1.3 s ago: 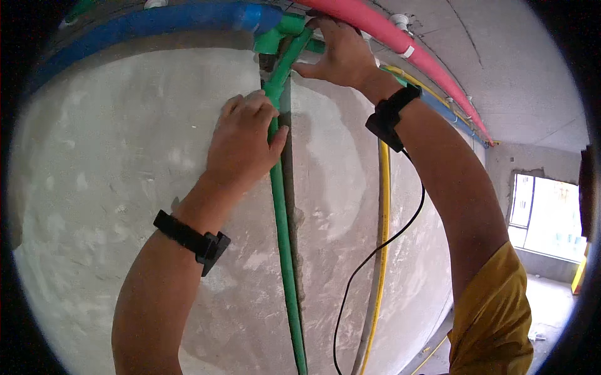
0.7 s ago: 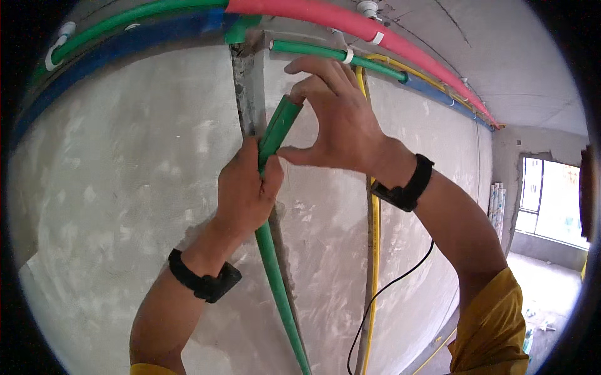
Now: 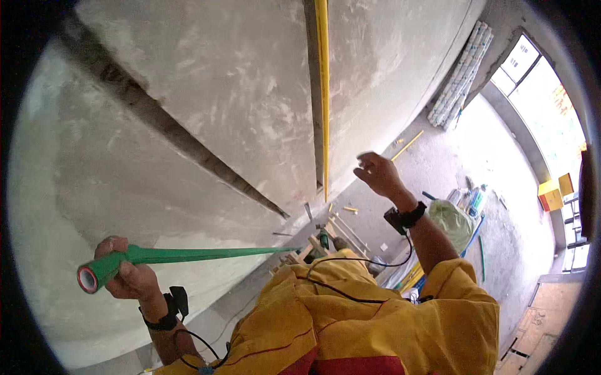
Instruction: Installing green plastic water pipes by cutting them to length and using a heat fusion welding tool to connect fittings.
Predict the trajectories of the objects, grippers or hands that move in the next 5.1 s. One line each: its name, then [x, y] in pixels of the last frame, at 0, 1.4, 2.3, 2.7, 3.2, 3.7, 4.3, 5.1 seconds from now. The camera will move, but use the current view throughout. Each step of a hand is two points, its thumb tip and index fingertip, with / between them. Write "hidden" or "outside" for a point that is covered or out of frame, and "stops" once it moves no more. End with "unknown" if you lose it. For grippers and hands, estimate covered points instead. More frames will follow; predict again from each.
long green plastic pipe: [188, 255] [278, 232] [271, 214] [270, 212] [223, 247] [202, 248] [197, 257] [218, 237]
pipe cutter: hidden hidden hidden [374, 240] [314, 185] [231, 171] [216, 173] [246, 151]
left hand: [117, 260]/[111, 240] [208, 211]/[198, 213] [220, 218]/[212, 219] [232, 220]/[224, 214] [195, 194]/[169, 179] [188, 182]/[148, 180] [180, 185]/[144, 186] [236, 171]/[191, 139]
right hand: [356, 171]/[360, 159] [338, 247]/[337, 246] [320, 281]/[322, 281] [381, 257]/[378, 249] [326, 221]/[313, 181] [279, 183]/[223, 121] [265, 185]/[201, 117] [258, 151]/[234, 107]

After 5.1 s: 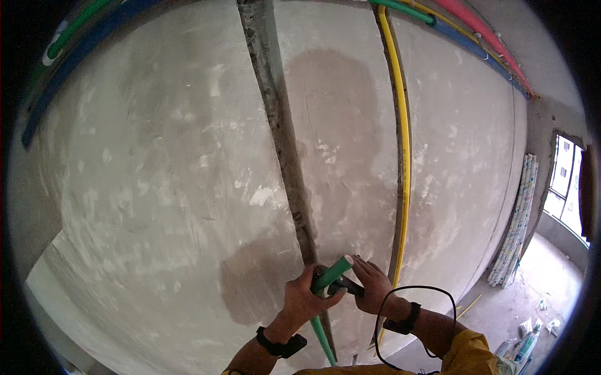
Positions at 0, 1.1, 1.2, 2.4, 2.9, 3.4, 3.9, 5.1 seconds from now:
long green plastic pipe: [316, 324] [305, 308] [305, 312] [291, 177] [277, 150] [272, 144] [264, 152] [246, 143]
pipe cutter: [347, 285] [345, 265] [345, 268] [325, 292] [307, 266] [304, 265] [301, 269] [298, 276]
blue-sleeved pipe with green tee fitting: [89, 45] [89, 45] [89, 45] [89, 45] [104, 34] [116, 31] outside [160, 10]
left hand: [344, 292]/[324, 267] [332, 261]/[318, 247] [332, 261]/[317, 248] [285, 15]/[270, 28] outside [252, 2]/outside [250, 6]/outside outside
right hand: [354, 287]/[348, 258] [342, 270]/[345, 258] [341, 272]/[347, 261] [315, 306]/[327, 290] [313, 283]/[318, 261] [315, 283]/[318, 259] [314, 287]/[317, 261] [313, 292]/[314, 264]

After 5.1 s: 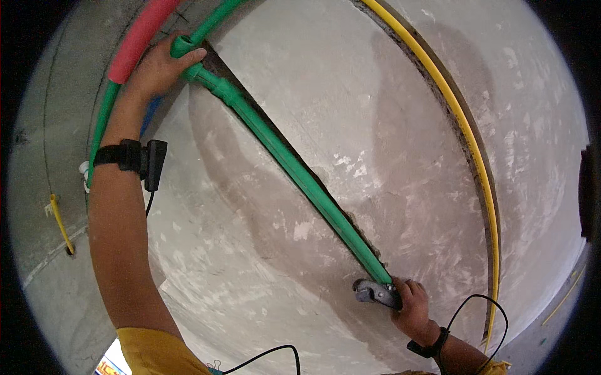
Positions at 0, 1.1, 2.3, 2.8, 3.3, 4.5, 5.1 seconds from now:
long green plastic pipe: [296, 171] [344, 206] [389, 359] [408, 370] outside [433, 370] [438, 353]
pipe cutter: [378, 293] [417, 316] [414, 364] outside outside hidden hidden
green heat fusion welding tool: hidden hidden hidden outside outside outside [529, 354]
blue-sleeved pipe with green tee fitting: [152, 108] [113, 197] [124, 139] stops
left hand: [203, 51]/[187, 37] [208, 84]/[190, 67] [377, 348]/[374, 336] [392, 362]/[387, 361] outside outside/[405, 374] [437, 352]/[428, 342]
right hand: [396, 308]/[394, 279] [419, 325]/[424, 310] [412, 373]/[418, 360] outside outside outside [492, 369]/[490, 366]

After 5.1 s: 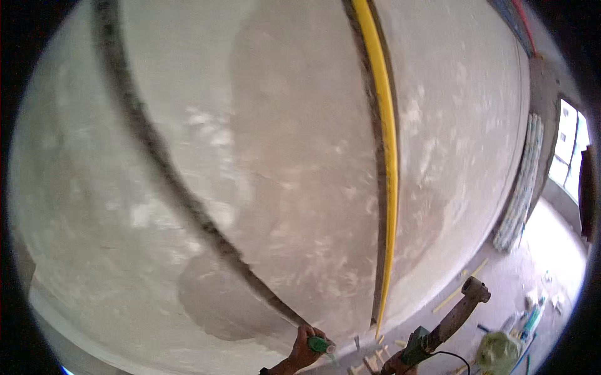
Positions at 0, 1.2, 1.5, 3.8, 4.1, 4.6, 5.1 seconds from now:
long green plastic pipe: [321, 346] [137, 205] [135, 193] hidden [235, 291] [220, 267] [88, 85]
green heat fusion welding tool: [432, 337] [279, 275] [267, 287] [420, 315] [405, 305] [403, 264] [296, 291]
left hand: [320, 346]/[307, 336] [85, 68]/[82, 64] [89, 71]/[85, 66] unknown
right hand: [392, 353]/[388, 350] [268, 318]/[283, 293] [260, 323]/[268, 303] [381, 352]/[386, 350] [369, 346]/[370, 341] [363, 292]/[361, 300] [265, 327]/[267, 318]

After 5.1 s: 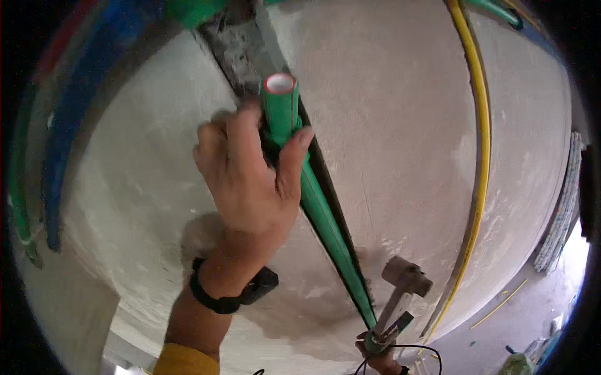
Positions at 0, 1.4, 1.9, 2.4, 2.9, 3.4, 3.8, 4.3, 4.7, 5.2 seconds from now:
long green plastic pipe: [324, 220] hidden hidden [327, 277] [333, 264] [321, 237] [322, 240] [329, 250] [323, 259] [323, 259]
green heat fusion welding tool: [390, 319] [457, 361] [447, 350] [444, 348] [443, 349] [452, 326] [430, 272] [453, 267] [441, 264] [425, 265]
right hand: [362, 344]/[362, 337] outside [389, 374]/outside outside outside outside/[427, 353] outside/[417, 358] outside/[474, 359] outside outside

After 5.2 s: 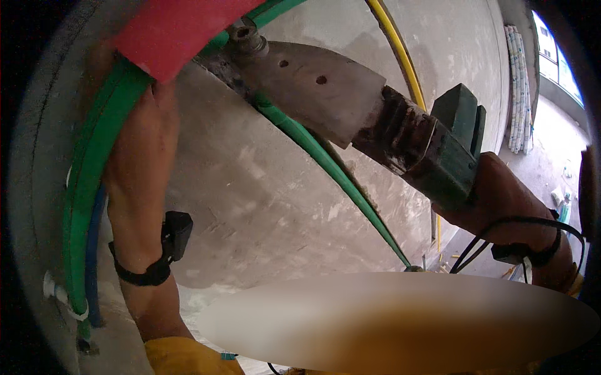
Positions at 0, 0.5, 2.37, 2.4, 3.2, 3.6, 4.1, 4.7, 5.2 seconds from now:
green heat fusion welding tool: [385, 127] [380, 122] [404, 155] [418, 155] [399, 127] [394, 121] [388, 122] [393, 126] [419, 112]
blue-sleeved pipe with green tee fitting: [96, 216] [96, 216] [96, 216] [96, 216] [96, 216] [129, 200] [129, 164] [159, 64] [127, 111]
left hand: [171, 67]/[147, 46] [237, 175]/[213, 160] [447, 250]/[444, 233] [447, 252]/[445, 233] [447, 214]/[436, 198] [450, 206]/[446, 191] [450, 212]/[447, 210] [443, 223]/[439, 214] [469, 207]/[448, 186]
right hand: [421, 233]/[421, 216] [396, 234]/[396, 221] [184, 39]/[154, 35] [186, 32]/[156, 29] [273, 37]/[222, 10] [268, 36]/[197, 5] outside outside unknown

